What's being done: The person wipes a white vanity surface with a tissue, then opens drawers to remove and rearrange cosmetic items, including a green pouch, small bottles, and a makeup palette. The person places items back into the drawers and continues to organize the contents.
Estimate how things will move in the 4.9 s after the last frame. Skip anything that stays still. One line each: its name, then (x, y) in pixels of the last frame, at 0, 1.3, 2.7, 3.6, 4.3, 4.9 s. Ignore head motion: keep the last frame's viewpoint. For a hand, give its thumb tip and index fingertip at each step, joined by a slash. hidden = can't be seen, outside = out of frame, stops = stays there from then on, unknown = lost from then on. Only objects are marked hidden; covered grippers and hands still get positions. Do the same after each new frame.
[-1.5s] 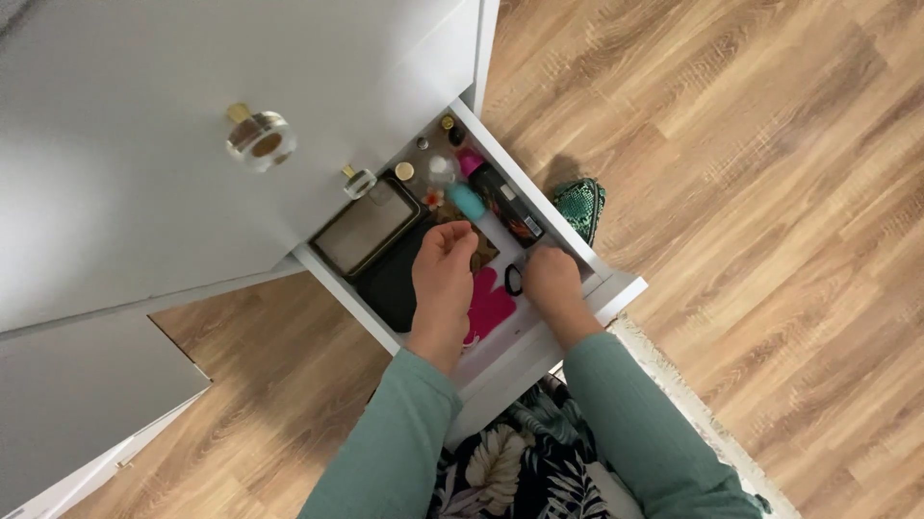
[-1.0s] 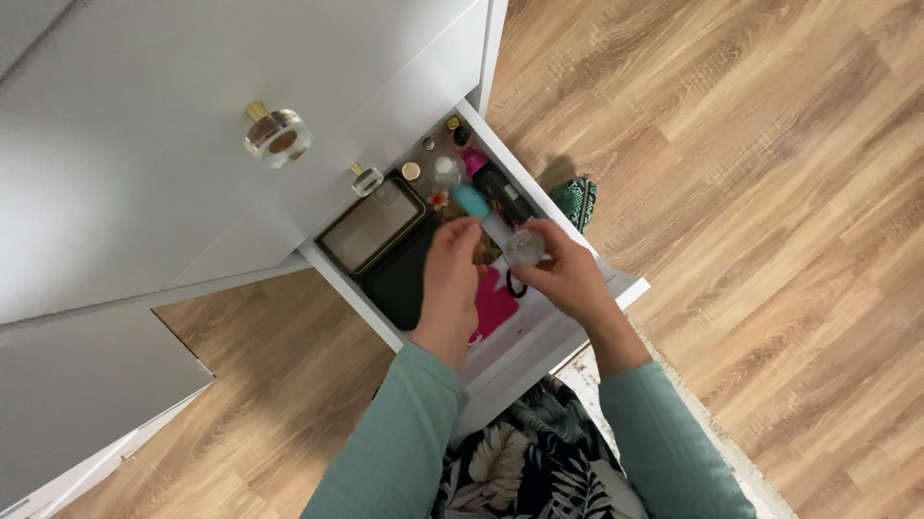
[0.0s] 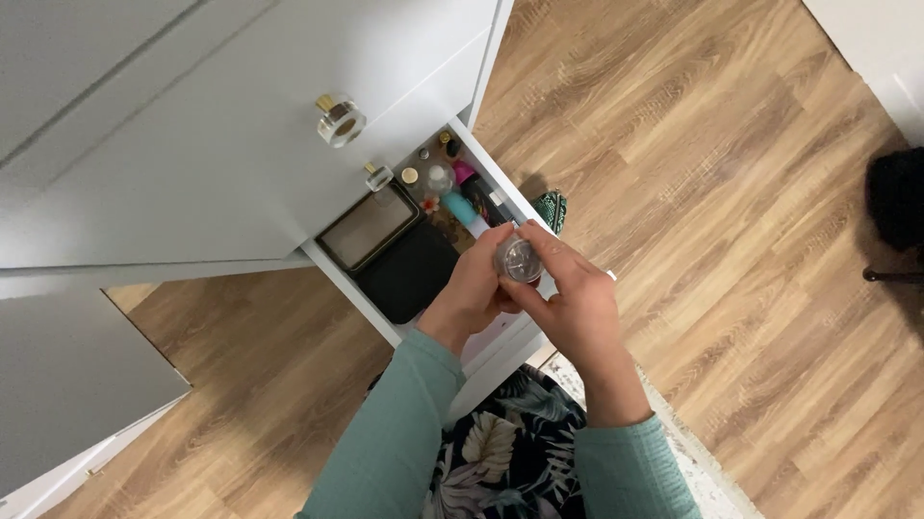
small round jar with white base: (515, 261) (504, 258) (526, 242) (529, 245) (534, 245) (518, 220)
clear plastic jar lid: (518, 259) (576, 242) (575, 287) (605, 257) (549, 249) (519, 228)
left hand: (509, 220)/(530, 248) (507, 220)/(539, 250) (507, 222)/(550, 214) (509, 226)/(553, 220) (509, 224)/(556, 225) (501, 210)/(533, 190)
right hand: (502, 281)/(520, 230) (567, 263)/(584, 227) (572, 247)/(568, 250) (589, 273)/(601, 224) (518, 262)/(549, 219) (523, 251)/(559, 202)

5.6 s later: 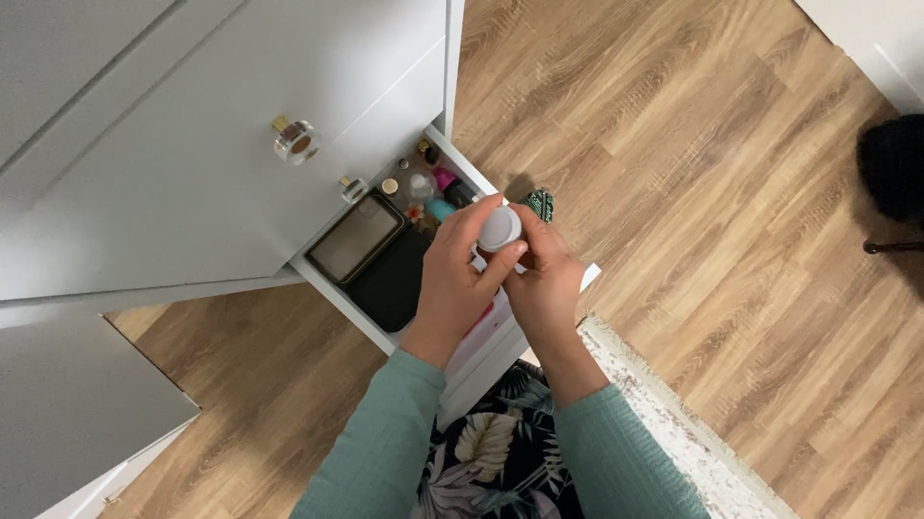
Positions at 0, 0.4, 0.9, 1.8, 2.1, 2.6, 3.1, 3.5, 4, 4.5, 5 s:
small round jar with white base: (498, 228) (497, 245) (487, 250) (567, 261) stops
pink glove: (479, 316) (479, 316) (479, 316) (479, 316) (477, 301) (469, 294) (383, 304) (431, 261) (454, 262) stops
black zippered case: (390, 283) (390, 283) (390, 283) (390, 283) (390, 283) (390, 283) (415, 273) (666, 197) (616, 298) (609, 270) (609, 270)
white string: hidden (452, 340) (452, 340) (452, 340) hidden hidden hidden hidden hidden (529, 260) (444, 245)
black hair tie: (492, 284) (492, 284) (492, 284) (492, 284) (492, 284) (492, 284) (492, 284) (492, 284) (492, 284) (492, 284) (471, 269)
left hand: (527, 249)/(501, 195) (521, 265)/(513, 220) (507, 259)/(479, 217) (471, 303)/(457, 296) (474, 309)/(461, 296) (457, 315)/(445, 312) (366, 308)/(368, 311) (430, 289)/(424, 283) (485, 306)/(478, 311) (520, 267)/(515, 266) (440, 250)/(432, 253)
right hand: (488, 248)/(512, 208) (486, 273)/(498, 225) (490, 279)/(495, 221) (563, 273)/(574, 254) (573, 264)/(588, 247) (490, 251)/(490, 235) (421, 263)/(447, 249) (681, 230)/(683, 217) (630, 310)/(617, 323) (612, 264)/(610, 261) (484, 280)/(482, 284)

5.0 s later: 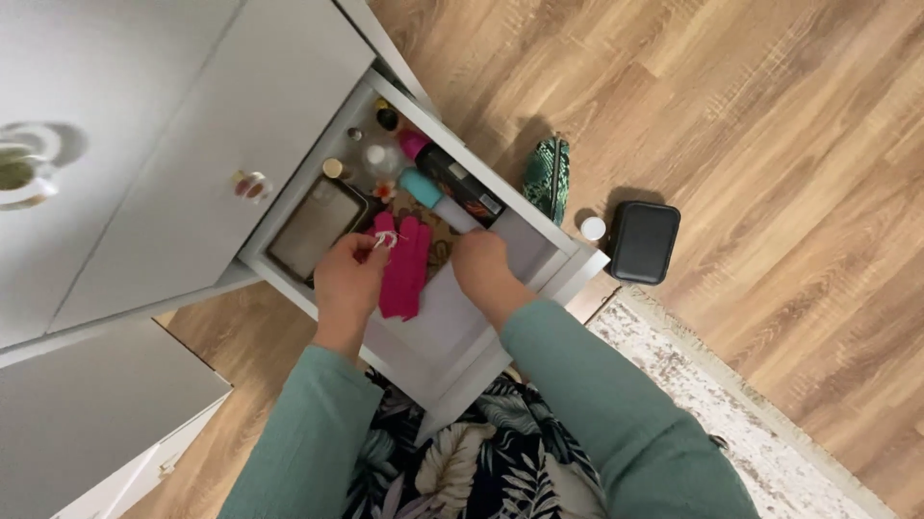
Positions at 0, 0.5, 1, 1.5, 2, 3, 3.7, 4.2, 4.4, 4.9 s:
pink glove: (403, 267) (386, 285) (410, 277) (680, 207) (650, 248) (623, 250) stops
white string: (384, 239) (371, 264) (392, 243) (718, 180) (676, 240) (535, 270) stops
black hair tie: (449, 252) (403, 238) (418, 229) (771, 205) (691, 271) (656, 267) stops
brown patterned paper bag: (424, 239) (402, 228) (393, 235) (696, 166) (667, 232) (644, 214) stops
round white printed disc: hidden (401, 217) (401, 217) (401, 217) (401, 217) hidden hidden (378, 287) (394, 260) hidden
left hand: (383, 245)/(379, 246) (379, 266)/(376, 266) (387, 252)/(396, 238) (464, 261)/(470, 238) (489, 271)/(496, 254) (446, 288)/(457, 289) (430, 310)/(440, 313) (438, 307)/(446, 311) (457, 311)/(469, 318) (474, 309)/(482, 317)
right hand: (477, 259)/(474, 264) (386, 251)/(418, 225) (408, 247)/(415, 224) (724, 205)/(757, 206) (672, 259)/(688, 267) (388, 239)/(389, 211) (368, 279)/(393, 272) (369, 280)/(378, 264) (373, 256)/(389, 238) (366, 284)/(363, 267)

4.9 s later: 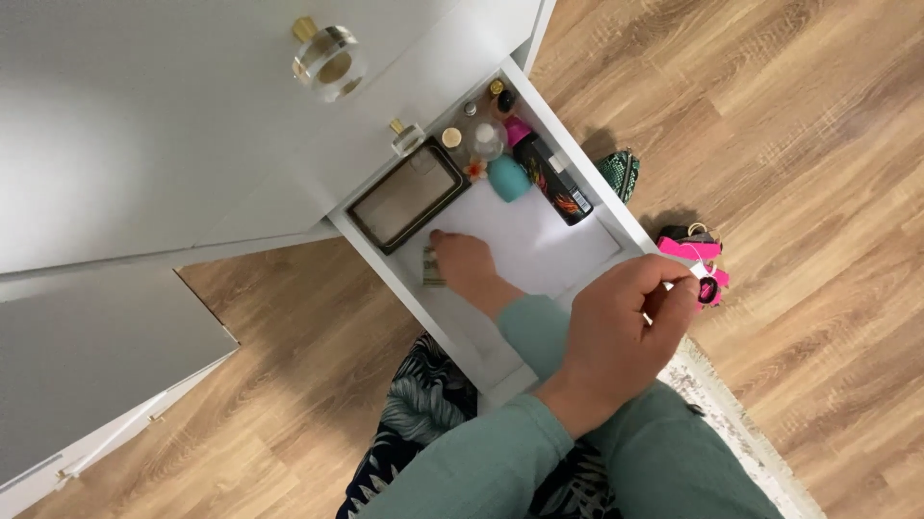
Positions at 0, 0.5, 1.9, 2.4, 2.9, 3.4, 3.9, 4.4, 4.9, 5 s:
round white printed disc: hidden hidden (778, 184) (699, 273) (688, 265) stops
folded dollar bill: (433, 265) (553, 195) (795, 159) (702, 270) (706, 263) stops
stack of phone cases: (407, 195) (407, 195) (407, 195) (407, 195) (407, 195) (405, 200) (416, 202) (412, 195) (827, 192) (862, 216)
left hand: (690, 285)/(691, 294) (586, 225)/(575, 216) (567, 214)/(571, 211) (619, 250)/(629, 252) (616, 245)/(626, 245) (585, 224)/(599, 218) (620, 227)/(630, 226) (625, 226)/(636, 225) (714, 289)/(719, 283) (715, 283)/(723, 279)
right hand: (439, 258)/(437, 241) (556, 200)/(559, 182) (757, 183)/(768, 189) (699, 270)/(710, 271) (777, 224)/(795, 216) (448, 177)/(471, 168) (457, 189)/(483, 192) (427, 184)/(471, 172) (844, 237)/(845, 219) (877, 265)/(869, 255)

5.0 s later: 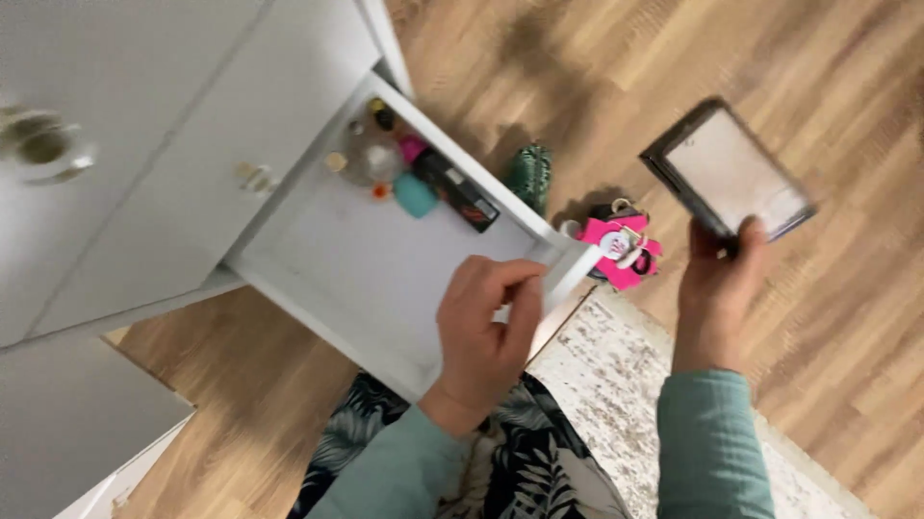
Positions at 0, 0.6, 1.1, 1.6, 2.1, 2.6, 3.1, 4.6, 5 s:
stack of phone cases: (728, 174) (602, 275) (582, 285) stops
gold-capped perfume bottle with brown label: (345, 167) (345, 167) (345, 167) (345, 167) (334, 183) (290, 259) (300, 272) (311, 272) (311, 272)
clear bottle with white cap: (380, 159) (380, 159) (380, 159) (380, 159) (380, 159) (380, 159) (380, 159) (357, 183) (353, 180)
left hand: (532, 280)/(541, 275) (546, 259)/(558, 255) (553, 274)/(554, 274) (537, 272)/(543, 263) (466, 253)/(476, 252) (470, 259)/(478, 256) (461, 259)/(472, 254) (464, 256)/(477, 256) (458, 253)/(468, 253)
right hand: (747, 220)/(745, 210) (608, 295)/(601, 301) (603, 282)/(597, 297) (423, 206)/(420, 184) (326, 188)/(337, 179) (284, 271)/(292, 257) (298, 275)/(307, 265) (345, 204)/(358, 159) (345, 201)/(356, 159)

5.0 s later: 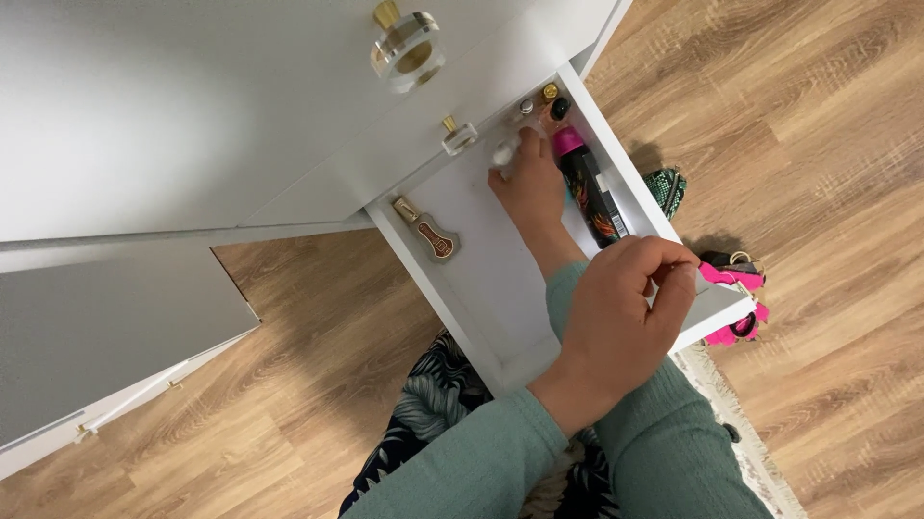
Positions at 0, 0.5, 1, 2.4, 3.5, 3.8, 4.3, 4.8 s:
clear bottle with white cap: (507, 154) (502, 154) (500, 184) (437, 218) (652, 271) stops
small perfume bottle with black cap: (557, 111) (557, 111) (557, 111) (557, 111) (557, 111) (557, 111) (560, 102) (545, 127)
left hand: (690, 265)/(697, 269) (661, 248)/(668, 254) (538, 220)/(533, 219) (528, 199)/(527, 190) (655, 275)/(648, 274) (642, 283)/(646, 255) (584, 116)/(580, 89) (566, 127)/(558, 115)
right hand: (496, 172)/(523, 134) (496, 172)/(517, 138) (525, 205)/(525, 176) (503, 228)/(506, 204) (610, 253)/(631, 210) (609, 259)/(618, 225) (583, 275)/(593, 246) (589, 241)/(603, 219)

